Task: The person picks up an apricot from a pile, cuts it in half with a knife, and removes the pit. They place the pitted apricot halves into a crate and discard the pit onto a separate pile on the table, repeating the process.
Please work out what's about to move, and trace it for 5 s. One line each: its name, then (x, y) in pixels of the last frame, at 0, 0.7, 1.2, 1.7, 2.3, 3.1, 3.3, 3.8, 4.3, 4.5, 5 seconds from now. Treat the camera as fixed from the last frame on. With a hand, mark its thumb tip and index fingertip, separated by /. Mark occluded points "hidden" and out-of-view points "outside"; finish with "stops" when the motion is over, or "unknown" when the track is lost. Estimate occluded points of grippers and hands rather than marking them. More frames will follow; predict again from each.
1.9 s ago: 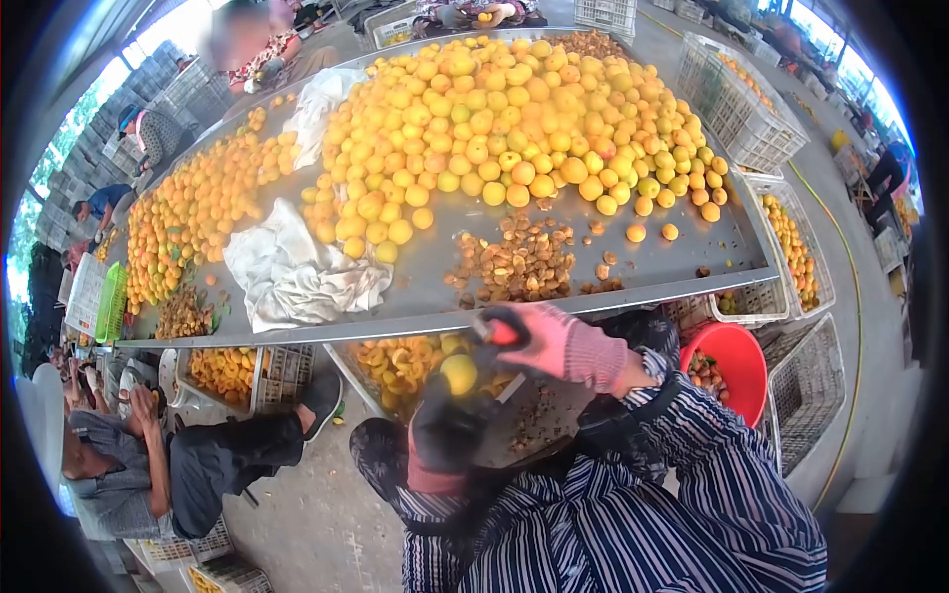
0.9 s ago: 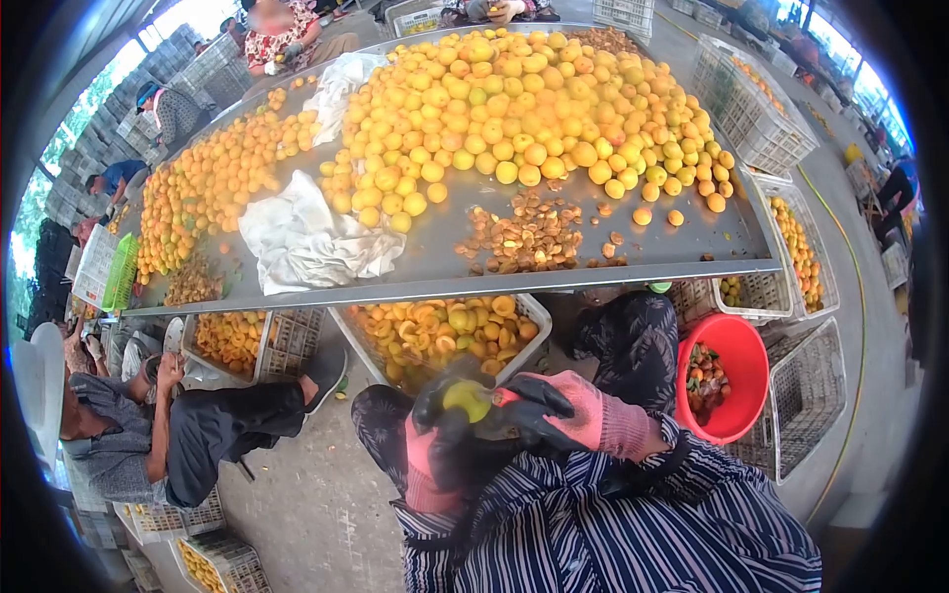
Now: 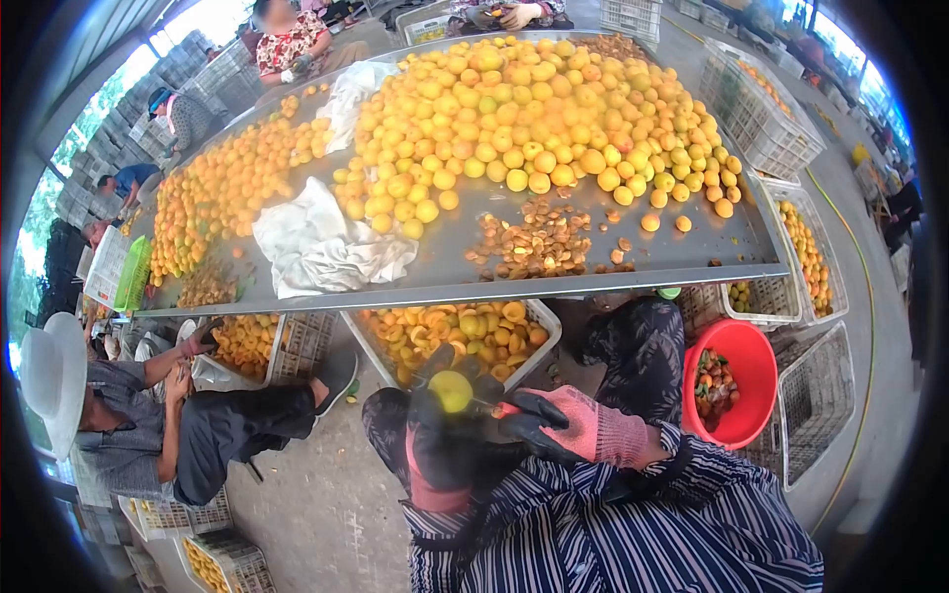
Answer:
red-handled curved knife: (500, 409) (492, 410) (488, 404) (485, 392) (484, 395) (514, 322) (515, 328) (529, 328) (523, 310) (572, 341) (574, 388)
yellow-green apricot: (449, 391) (444, 383) (454, 383) (451, 369) (444, 372) (482, 384) (490, 386) (509, 390) (471, 400) (483, 395) (466, 396)
left hand: (422, 395)/(446, 357) (421, 381)/(443, 353) (426, 374)/(455, 350) (434, 375)/(447, 347) (416, 361)/(451, 339) (496, 385)/(476, 355) (512, 379)/(499, 365) (526, 390)/(514, 371) (449, 379)/(481, 373) (463, 373)/(494, 367) (473, 386)/(462, 366)
right hand: (527, 432)/(504, 405) (519, 433)/(511, 400) (518, 429)/(505, 396) (515, 418)/(507, 384) (515, 418)/(499, 386) (523, 358)/(521, 338) (519, 357)/(519, 336) (528, 358)/(523, 339) (533, 346)/(536, 314) (539, 353)/(519, 340) (532, 405)/(514, 384)

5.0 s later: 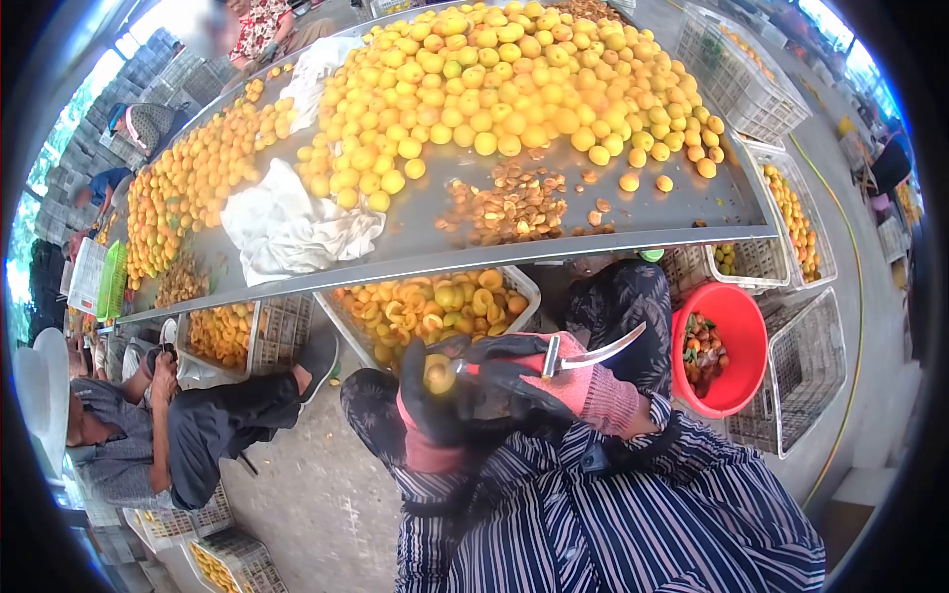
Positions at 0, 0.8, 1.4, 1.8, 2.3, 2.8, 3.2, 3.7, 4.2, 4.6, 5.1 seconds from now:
red-handled curved knife: (552, 362) (580, 326) (585, 246) (603, 207) (662, 147) (589, 191) (563, 292) (536, 310) (501, 377) (499, 374) (489, 365)
yellow-green apricot: (439, 374) (469, 340) (495, 242) (522, 228) hidden hidden hidden hidden hidden hidden hidden
orange apricot: (636, 159) (636, 159) (636, 159) (636, 159) (639, 159) (546, 211) (467, 307) (446, 345) (447, 365) (448, 358) (448, 348)
left hand: (446, 363)/(433, 342) (493, 346)/(460, 302) (480, 211)/(512, 220) (513, 208)/(532, 218) (436, 307)/(472, 308) (505, 266)/(528, 262) (467, 290)/(477, 266) (458, 348)/(444, 309) (453, 382)/(443, 328) (451, 364)/(446, 323) (448, 349)/(456, 317)
right hand: (507, 383)/(486, 360) (542, 325)/(523, 313) (564, 253)/(544, 228) (591, 196)/(567, 186) (656, 154)/(665, 157) (578, 210)/(583, 174) (568, 317)/(572, 270) (565, 344)/(549, 299) (532, 401)/(502, 370) (528, 400)/(496, 367) (510, 392)/(492, 365)

